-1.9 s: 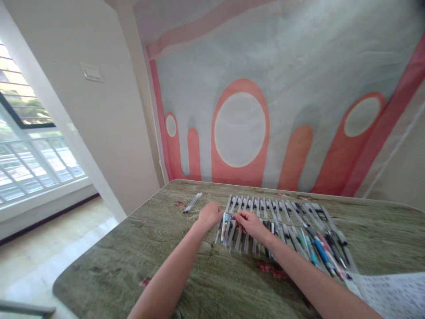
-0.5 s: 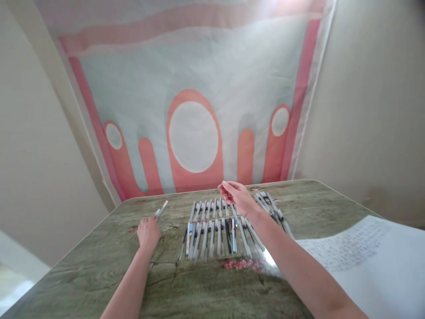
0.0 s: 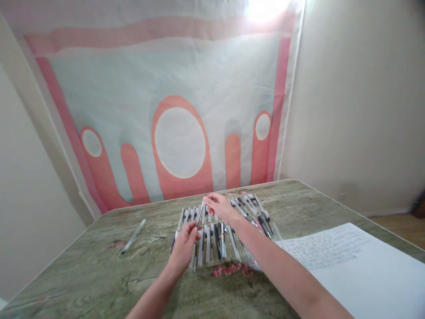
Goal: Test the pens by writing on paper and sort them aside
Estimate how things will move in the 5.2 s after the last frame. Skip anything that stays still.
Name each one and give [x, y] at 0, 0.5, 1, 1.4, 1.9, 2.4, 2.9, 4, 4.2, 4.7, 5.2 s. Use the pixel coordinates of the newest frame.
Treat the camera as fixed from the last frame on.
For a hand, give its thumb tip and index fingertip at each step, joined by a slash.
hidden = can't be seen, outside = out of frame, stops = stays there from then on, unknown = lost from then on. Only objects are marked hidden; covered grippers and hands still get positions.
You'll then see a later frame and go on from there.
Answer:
clear gel pen with black refill: [201, 214] [192, 225] [205, 238] [199, 242] [192, 249] [187, 259] [185, 258] hidden hidden [167, 253] [174, 253]
left hand: [196, 229]/[198, 224] [193, 237]/[194, 237] [203, 248]/[206, 244] [203, 249]/[208, 249] [202, 251]/[207, 255] [205, 250]/[212, 259] [205, 251]/[211, 259] [169, 242]/[168, 245] [172, 241]/[168, 245] [182, 229]/[190, 228] [184, 232]/[187, 231]
right hand: [205, 198]/[205, 202] [192, 212]/[198, 219] [210, 223]/[220, 233] [212, 228]/[216, 235] [211, 228]/[216, 236] [205, 242]/[210, 250] [205, 243]/[209, 251] [206, 239]/[209, 247] [205, 239]/[208, 247] [201, 250]/[203, 256] [201, 255]/[204, 260]

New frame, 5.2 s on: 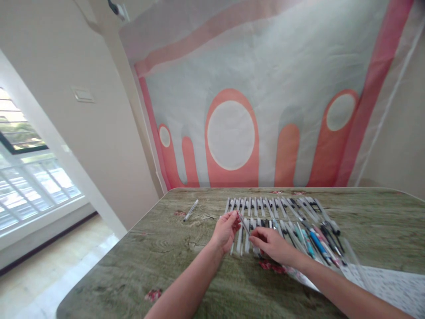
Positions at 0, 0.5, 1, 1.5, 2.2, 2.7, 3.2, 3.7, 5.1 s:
clear gel pen with black refill: [244, 225] [244, 229] [243, 235] [246, 237] [247, 231] [249, 224] [240, 218] stops
left hand: [236, 214]/[238, 214] [235, 214]/[239, 218] [225, 210]/[228, 216] [217, 219]/[217, 220] [219, 222]/[219, 222] [239, 219]/[242, 217] [235, 215]/[235, 214] stops
right hand: [252, 238]/[254, 244] [252, 239]/[254, 246] [253, 244]/[256, 249] [252, 244]/[256, 250] [253, 240]/[257, 245] [254, 233]/[255, 240] [256, 227]/[257, 238] [258, 226]/[258, 237] [257, 227]/[257, 234]

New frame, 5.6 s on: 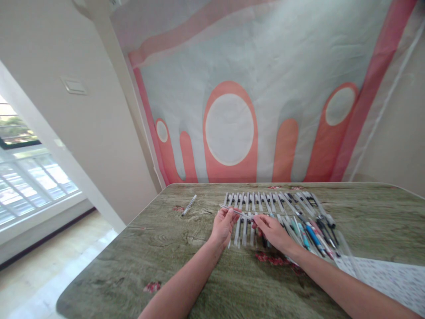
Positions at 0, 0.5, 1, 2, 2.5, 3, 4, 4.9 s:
clear gel pen with black refill: [237, 213] [237, 212] [236, 212] [233, 210] [219, 207] [226, 210] [212, 228] [212, 227]
left hand: [233, 210]/[232, 212] [233, 211]/[231, 209] [233, 211]/[231, 209] [227, 208]/[227, 209] [218, 204]/[219, 206] [224, 206]/[225, 206] [216, 220]/[215, 219] [244, 230]/[248, 223]

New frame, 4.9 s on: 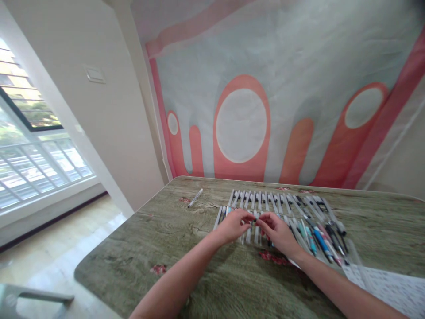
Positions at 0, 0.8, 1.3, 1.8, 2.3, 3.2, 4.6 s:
clear gel pen with black refill: [195, 198] [195, 198] [195, 198] [198, 195] [223, 190] [268, 212] [248, 194]
left hand: [250, 225]/[255, 220] [235, 213]/[235, 210] [224, 212]/[222, 212] [200, 197]/[195, 195] [217, 196]/[216, 198] [273, 212]/[273, 222] [252, 194]/[251, 196]
right hand: [260, 221]/[259, 221] [260, 222]/[257, 225] [261, 220]/[259, 226] [262, 220]/[260, 225] [264, 217]/[261, 219] [273, 207]/[265, 206] [275, 207]/[266, 206]

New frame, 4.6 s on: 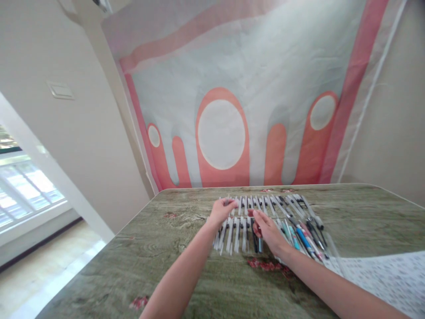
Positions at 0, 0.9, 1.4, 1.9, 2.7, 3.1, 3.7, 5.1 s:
clear gel pen with black refill: [230, 203] [232, 198] [234, 195] [245, 205] [240, 206] [244, 204] [244, 207] [239, 201]
left hand: [236, 202]/[235, 204] [217, 195]/[214, 198] [233, 188]/[241, 193] [237, 190]/[242, 189] [234, 190]/[236, 194] [213, 193]/[215, 197] [215, 198]/[214, 201] [237, 199]/[240, 197]
right hand: [256, 213]/[249, 213] [257, 213]/[250, 217] [250, 217]/[248, 221] [249, 219]/[248, 225] [248, 220]/[245, 225] [251, 217]/[248, 222] [250, 218]/[248, 224] [255, 213]/[249, 223]

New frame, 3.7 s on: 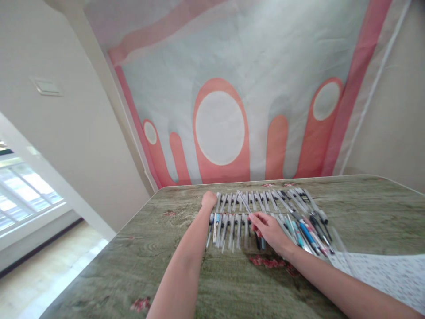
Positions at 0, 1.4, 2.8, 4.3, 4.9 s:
clear gel pen with black refill: [245, 205] [240, 199] [236, 197] stops
left hand: [215, 195]/[214, 198] [238, 197]/[240, 194] [237, 196]/[235, 200] stops

